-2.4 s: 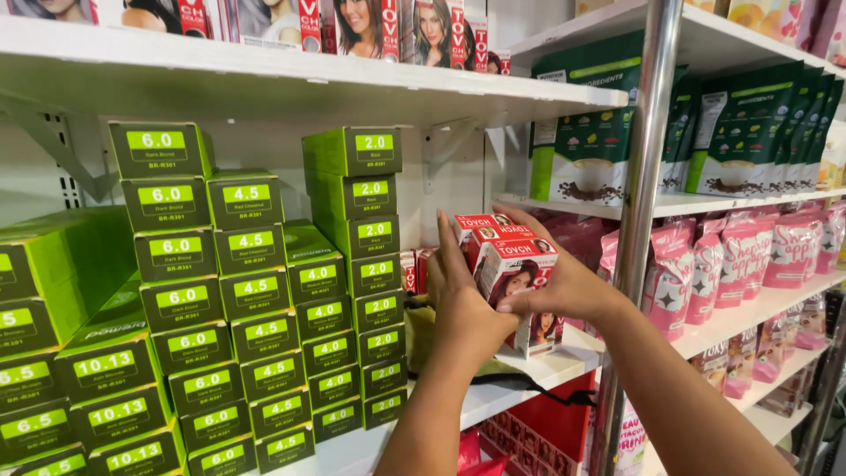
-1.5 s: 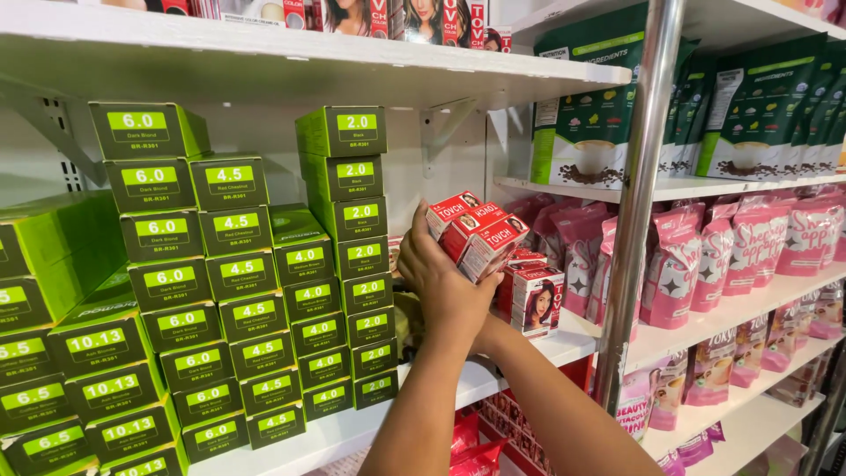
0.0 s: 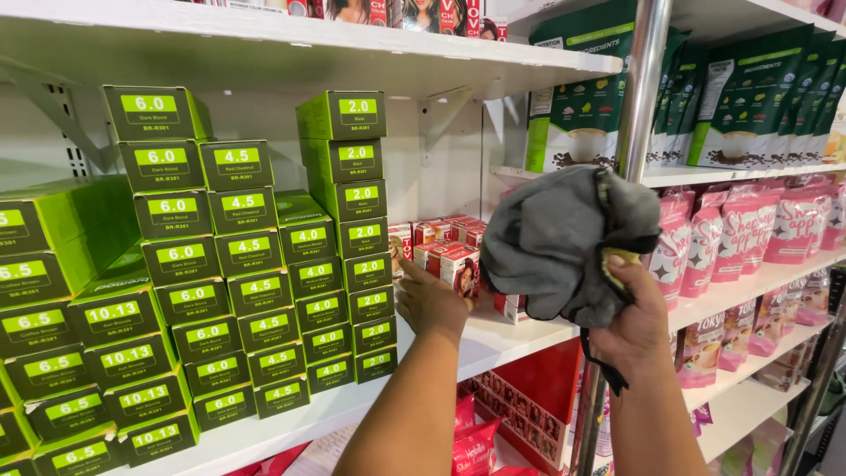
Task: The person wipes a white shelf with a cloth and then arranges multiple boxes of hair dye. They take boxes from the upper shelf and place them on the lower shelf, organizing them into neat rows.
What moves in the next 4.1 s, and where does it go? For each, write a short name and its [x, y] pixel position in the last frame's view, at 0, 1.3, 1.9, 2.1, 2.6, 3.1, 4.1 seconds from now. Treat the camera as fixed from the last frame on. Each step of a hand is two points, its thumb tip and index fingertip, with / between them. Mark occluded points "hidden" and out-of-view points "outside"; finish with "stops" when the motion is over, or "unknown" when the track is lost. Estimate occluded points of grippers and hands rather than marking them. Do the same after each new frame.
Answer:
gray and yellow-green cloth: [566, 245] [417, 324] [461, 382] [441, 330] [412, 335] [412, 335] hidden
left hand: [473, 303]/[401, 258] [486, 333]/[491, 270] [400, 278]/[417, 217] [297, 259]/[301, 182] [23, 123]/[1, 38] outside [40, 41]/outside
right hand: [612, 262]/[598, 238] [461, 334]/[461, 312] [435, 332]/[430, 284] [440, 326]/[437, 283] [431, 293]/[432, 261] outside [51, 23]/outside

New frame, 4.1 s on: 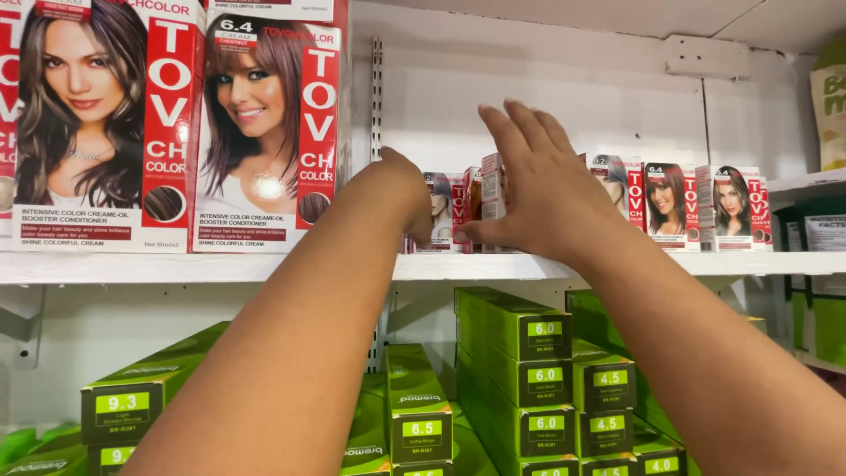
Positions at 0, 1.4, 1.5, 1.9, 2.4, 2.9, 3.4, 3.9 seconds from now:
bunch of red hair dye boxes with black-haired model: [476, 205] [482, 202] [483, 205] [477, 199] [480, 192] [478, 189] [482, 178] [529, 173]
left hand: [432, 243]/[397, 190] [449, 213]/[421, 207] [445, 213]/[421, 207] [442, 214]/[424, 210] [472, 196]/[371, 153] [522, 186]/[375, 146] [534, 198]/[368, 94] [592, 269]/[379, 43]
right hand: [471, 238]/[487, 107] [469, 208]/[494, 168] [471, 211]/[495, 163] [486, 196]/[490, 143] [517, 199]/[507, 137] [518, 188]/[508, 188] [517, 201]/[481, 181] [569, 283]/[515, 218]

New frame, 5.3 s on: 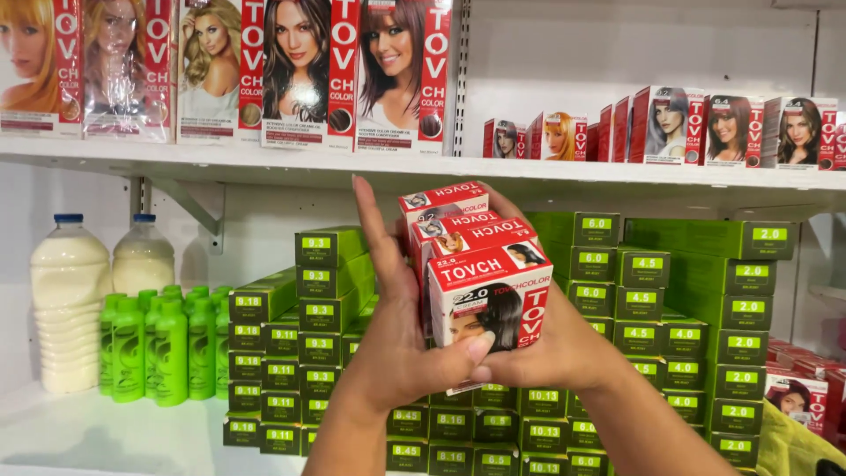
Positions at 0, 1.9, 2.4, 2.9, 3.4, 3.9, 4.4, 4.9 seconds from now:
bunch of red hair dye boxes with black-haired model: [478, 271] outside [804, 310] [784, 318] [803, 326] [803, 326] [803, 326] hidden
right hand: [472, 368]/[486, 200] outside/[801, 275] [771, 336]/[738, 284] [753, 348]/[715, 289] [784, 340]/[734, 272] outside/[798, 315] [818, 298]/[777, 268] [577, 211]/[558, 185]

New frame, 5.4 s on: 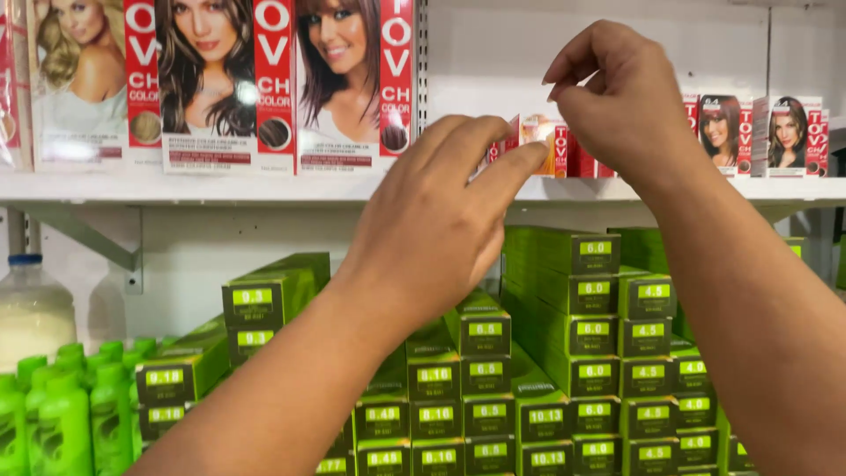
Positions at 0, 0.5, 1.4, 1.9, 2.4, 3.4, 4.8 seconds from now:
red hair dye box with gray-haired model: [493, 155] [478, 143] [447, 119] [481, 90] [466, 92] [490, 116] [431, 99]
red hair dye box with orange-haired model: [542, 145] [542, 145] [542, 145] [542, 145] [542, 145] [542, 145] [507, 124]
left hand: [497, 210]/[535, 144] [438, 166]/[473, 83] [409, 177]/[391, 91] [489, 131]/outside [474, 138]/[485, 34] [474, 147]/[477, 75] [527, 170]/[459, 118]
right hand: [568, 98]/[551, 84] [469, 147]/[480, 134] [465, 125]/[466, 94] [494, 72]/[482, 46] [503, 91]/[494, 83] [513, 166]/[507, 135] [521, 137]/[485, 100]

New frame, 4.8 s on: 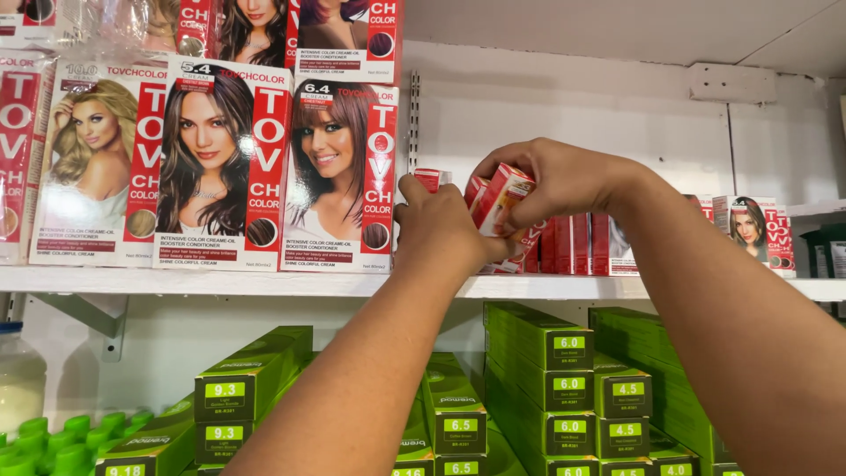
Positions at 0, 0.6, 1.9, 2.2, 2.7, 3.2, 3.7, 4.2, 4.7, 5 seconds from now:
red hair dye box with gray-haired model: [430, 185] [438, 179] [428, 165] [426, 182] [421, 190] [420, 200] [422, 195] [418, 194] [452, 140] [481, 129]
red hair dye box with orange-haired model: [502, 201] [515, 195] [503, 173] [498, 187] [492, 192] [487, 202] [490, 200] [488, 195] [519, 169] [549, 166]
red hair dye box with orange-haired model: hidden hidden hidden [485, 150] [497, 156] [509, 163] [514, 181] [521, 202] [527, 172] [532, 150]
left hand: [521, 258]/[456, 203] [524, 235]/[455, 189] [514, 208]/[451, 176] [512, 224]/[453, 193] [507, 229]/[444, 203] [503, 237]/[440, 212] [507, 234]/[440, 209] [506, 234]/[442, 208] [521, 206]/[464, 142] [546, 206]/[491, 133]
right hand: [515, 226]/[480, 187] [522, 232]/[532, 232] [506, 213]/[495, 189] [504, 157]/[503, 135] [511, 192]/[511, 175] [518, 183]/[511, 159] [523, 234]/[519, 215] [520, 232]/[521, 210] [513, 190]/[501, 176] [520, 176]/[514, 157]

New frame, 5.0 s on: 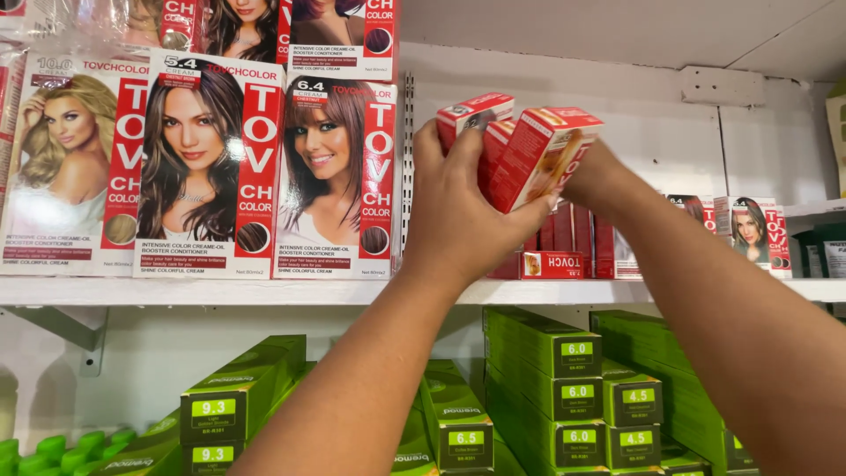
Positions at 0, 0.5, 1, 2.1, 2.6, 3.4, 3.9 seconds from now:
red hair dye box with gray-haired model: [473, 124] [535, 147] [514, 144] [457, 125] [454, 123] [452, 115] [443, 122]
red hair dye box with orange-haired model: [545, 161] [575, 224] [572, 203] [525, 161] [524, 161] [523, 153] [514, 158]
red hair dye box with orange-haired model: [525, 147] [536, 96] [509, 108] [441, 96] [438, 93] [432, 82] [424, 89]
small red TOVCH hair dye box: [545, 264] [545, 264] [545, 264] [545, 264] [545, 264] [537, 232] hidden
left hand: [543, 203]/[484, 129] [561, 266]/[562, 161] [550, 247]/[527, 156] [527, 206]/[466, 127] [526, 204]/[465, 124] [523, 194]/[458, 112] [519, 198]/[452, 116]
right hand: [513, 175]/[507, 156] [565, 100]/[558, 67] [545, 85]/[510, 73] [513, 209]/[497, 204] [501, 216]/[494, 212] [515, 252]/[501, 227] [471, 222]/[459, 194]

